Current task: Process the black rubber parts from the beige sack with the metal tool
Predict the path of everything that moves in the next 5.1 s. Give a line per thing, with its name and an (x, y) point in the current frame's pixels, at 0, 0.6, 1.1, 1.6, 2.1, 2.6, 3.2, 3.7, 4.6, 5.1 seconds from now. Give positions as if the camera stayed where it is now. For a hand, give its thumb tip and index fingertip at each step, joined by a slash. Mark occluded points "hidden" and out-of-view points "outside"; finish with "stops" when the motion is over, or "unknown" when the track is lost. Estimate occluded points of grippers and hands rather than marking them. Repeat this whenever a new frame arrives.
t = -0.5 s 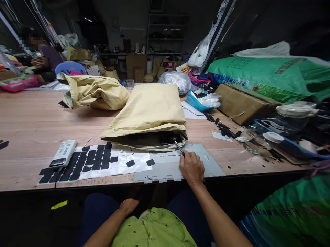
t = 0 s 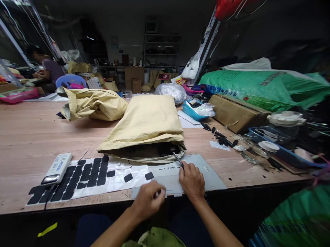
small hammer with black handle: (181, 164) (182, 163) (182, 163) (183, 164) (161, 185) (154, 191) (176, 168) (178, 161) stops
long black rubber part: hidden hidden (158, 155) (143, 176) (145, 173) (144, 173) (145, 172) (155, 213) hidden hidden
left hand: (162, 191)/(166, 193) (170, 159)/(167, 156) (161, 159)/(160, 155) (145, 177)/(146, 172) (148, 175)/(147, 172) (147, 174)/(146, 175) (147, 175)/(146, 174) (154, 215)/(156, 206) (133, 156)/(135, 159) (124, 148)/(123, 148)
right hand: (183, 167)/(183, 161) (183, 167)/(183, 161) (183, 167)/(183, 162) (185, 167)/(184, 161) (167, 194)/(162, 180) (160, 198)/(155, 183) (179, 172)/(176, 163) (181, 167)/(180, 159) stops

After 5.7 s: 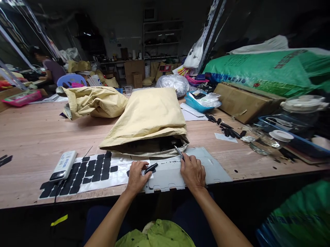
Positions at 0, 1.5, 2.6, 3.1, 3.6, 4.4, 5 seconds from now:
small hammer with black handle: (182, 156) (174, 171) (184, 153) (184, 153) (184, 152) (185, 156) (163, 182)
left hand: (149, 171)/(150, 166) (150, 170)/(152, 167) (150, 223)/(153, 211) (131, 144)/(130, 145) unknown
right hand: (183, 160)/(183, 153) (178, 177)/(173, 165) (186, 159)/(185, 151) (186, 159)/(185, 150) (186, 159)/(185, 150) (184, 160)/(182, 151) (169, 188)/(162, 174)

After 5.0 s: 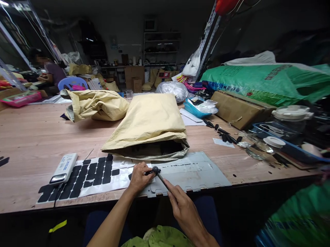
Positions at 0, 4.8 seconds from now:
small hammer with black handle: (166, 185) (186, 156)
right hand: (172, 192)/(165, 178) (184, 157)/(183, 151)

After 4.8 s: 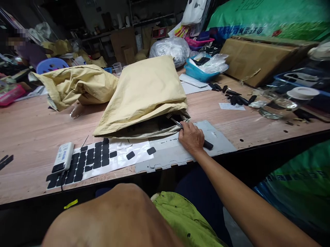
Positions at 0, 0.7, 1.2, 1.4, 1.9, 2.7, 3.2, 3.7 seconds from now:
small hammer with black handle: (185, 128) (184, 129) (184, 130) (184, 130) (183, 133) (165, 163) (181, 138) (186, 131)
long black rubber part: hidden hidden (130, 133) (150, 151) (150, 151) (149, 152) (149, 153) (168, 187)
right hand: (182, 130)/(181, 123) (182, 130)/(181, 123) (182, 130)/(180, 123) (182, 130)/(180, 124) (182, 136)/(178, 127) (168, 171)/(160, 155) (183, 141)/(179, 133) (186, 132)/(184, 126)

